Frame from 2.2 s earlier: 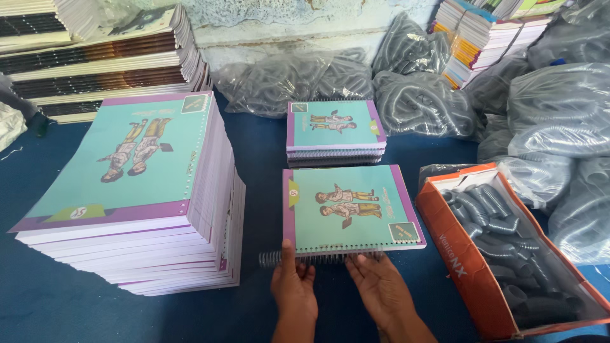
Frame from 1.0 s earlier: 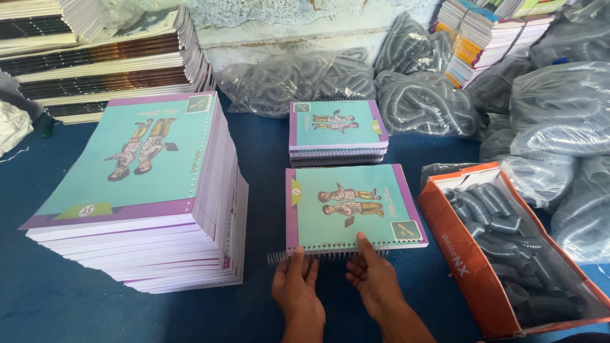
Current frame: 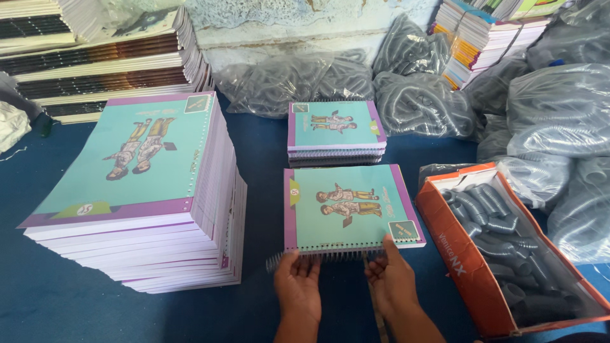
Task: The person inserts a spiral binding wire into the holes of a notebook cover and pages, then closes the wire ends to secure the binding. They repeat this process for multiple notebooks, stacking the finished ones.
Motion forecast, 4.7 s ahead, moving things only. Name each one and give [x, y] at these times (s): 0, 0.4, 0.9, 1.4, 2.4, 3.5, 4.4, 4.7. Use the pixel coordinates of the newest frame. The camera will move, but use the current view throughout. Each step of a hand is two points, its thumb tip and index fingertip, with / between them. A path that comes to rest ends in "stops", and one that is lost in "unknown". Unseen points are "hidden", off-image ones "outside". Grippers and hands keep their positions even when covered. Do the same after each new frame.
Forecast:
left hand: [294, 251]/[296, 247] [297, 248]/[296, 254] [294, 255]/[294, 244] [288, 244]/[298, 250] [300, 249]/[300, 251] [289, 261]/[285, 252] [304, 252]/[293, 245] [306, 246]/[300, 253]
right hand: [389, 237]/[378, 250] [383, 237]/[368, 237] [365, 238]/[363, 254] [355, 250]/[357, 243] [364, 242]/[362, 252] [394, 242]/[386, 255] [371, 235]/[369, 250] [362, 248]/[359, 242]

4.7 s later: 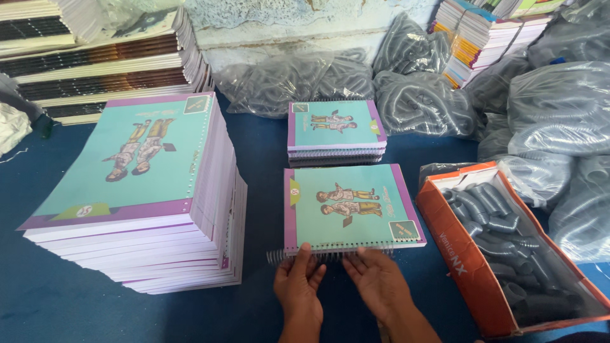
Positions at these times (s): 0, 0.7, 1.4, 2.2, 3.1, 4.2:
left hand: [306, 246]/[301, 254] [295, 249]/[289, 257] [294, 244]/[297, 246] [296, 257]/[291, 252] [308, 256]/[299, 252] [300, 243]/[301, 254]
right hand: [362, 248]/[359, 242] [373, 237]/[365, 245] [399, 252]/[394, 252] [400, 228]/[383, 255] [367, 236]/[363, 257] [371, 246]/[364, 243]

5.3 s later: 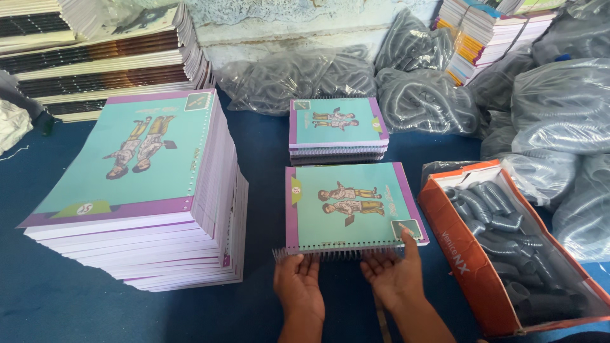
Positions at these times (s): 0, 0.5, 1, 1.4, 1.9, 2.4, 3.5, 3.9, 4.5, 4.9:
left hand: [297, 253]/[295, 247] [289, 244]/[296, 249] [294, 239]/[296, 250] [304, 247]/[302, 245] [304, 237]/[311, 253] [293, 243]/[302, 243] [295, 248]/[293, 242] [296, 237]/[298, 251] [327, 245]/[321, 243] [299, 249]/[303, 246]
right hand: [405, 232]/[379, 245] [382, 234]/[378, 247] [381, 241]/[374, 238] [374, 237]/[371, 251] [408, 249]/[402, 251] [406, 240]/[394, 247] [391, 230]/[384, 245] [360, 247]/[357, 241] [363, 235]/[351, 248] [371, 237]/[369, 246]

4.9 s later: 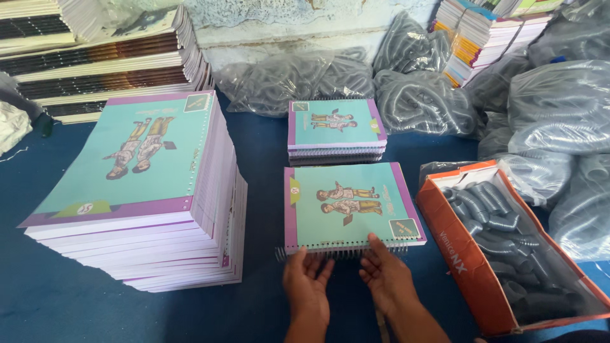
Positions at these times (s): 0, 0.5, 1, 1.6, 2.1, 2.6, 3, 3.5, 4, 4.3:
left hand: [301, 249]/[304, 246] [292, 239]/[304, 255] [295, 240]/[307, 242] [296, 254]/[292, 245] [293, 236]/[299, 249] [300, 251]/[284, 247] [298, 251]/[289, 244] [299, 243]/[296, 254] [299, 251]/[289, 247] [299, 243]/[296, 252]
right hand: [372, 237]/[370, 246] [401, 240]/[395, 238] [413, 245]/[405, 245] [408, 230]/[395, 251] [398, 237]/[392, 236] [397, 230]/[386, 243] [404, 233]/[392, 241] [386, 243]/[381, 238] [388, 228]/[377, 247] [377, 243]/[375, 239]

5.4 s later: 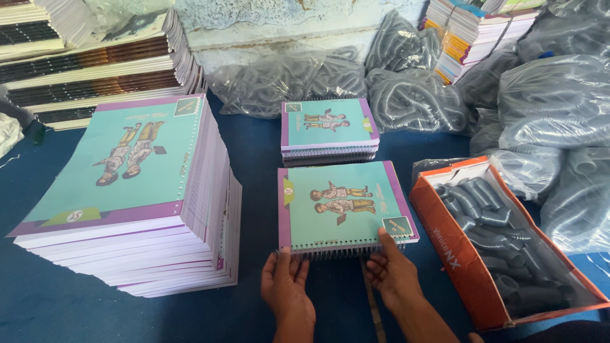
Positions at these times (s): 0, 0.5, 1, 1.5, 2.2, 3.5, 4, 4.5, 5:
left hand: [284, 252]/[280, 253] [279, 246]/[287, 249] [292, 248]/[289, 246] [290, 250]/[277, 248] [291, 254]/[276, 247] [286, 242]/[285, 253] [298, 251]/[284, 245] [291, 243]/[300, 255] [295, 246]/[297, 252]
right hand: [382, 231]/[376, 250] [408, 249]/[399, 247] [407, 240]/[398, 244] [401, 220]/[386, 249] [381, 230]/[378, 242] [384, 236]/[380, 235] [381, 230]/[379, 248] [412, 247]/[402, 243] [412, 244]/[409, 245]

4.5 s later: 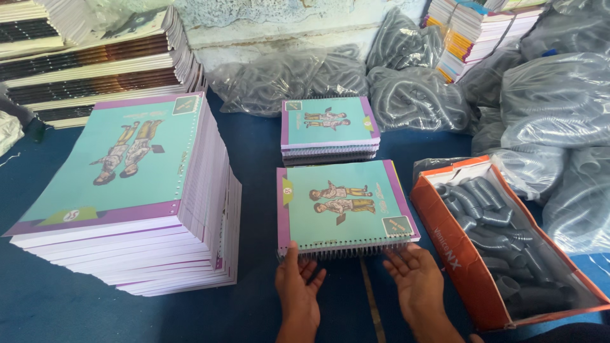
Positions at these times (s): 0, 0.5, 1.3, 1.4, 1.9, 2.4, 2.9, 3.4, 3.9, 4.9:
left hand: [291, 244]/[300, 256] [295, 247]/[297, 252] [285, 255]/[277, 246] [285, 255]/[272, 249] [274, 245]/[289, 251] [285, 250]/[281, 251] [285, 252]/[276, 247] [287, 242]/[291, 252] [283, 249]/[282, 249] [286, 244]/[292, 258]
right hand: [412, 248]/[402, 243] [413, 244]/[410, 246] [407, 226]/[398, 249] [406, 226]/[392, 242] [394, 234]/[390, 240] [410, 228]/[395, 236] [407, 224]/[393, 247] [394, 240]/[390, 238] [400, 228]/[387, 242] [390, 242]/[388, 241]

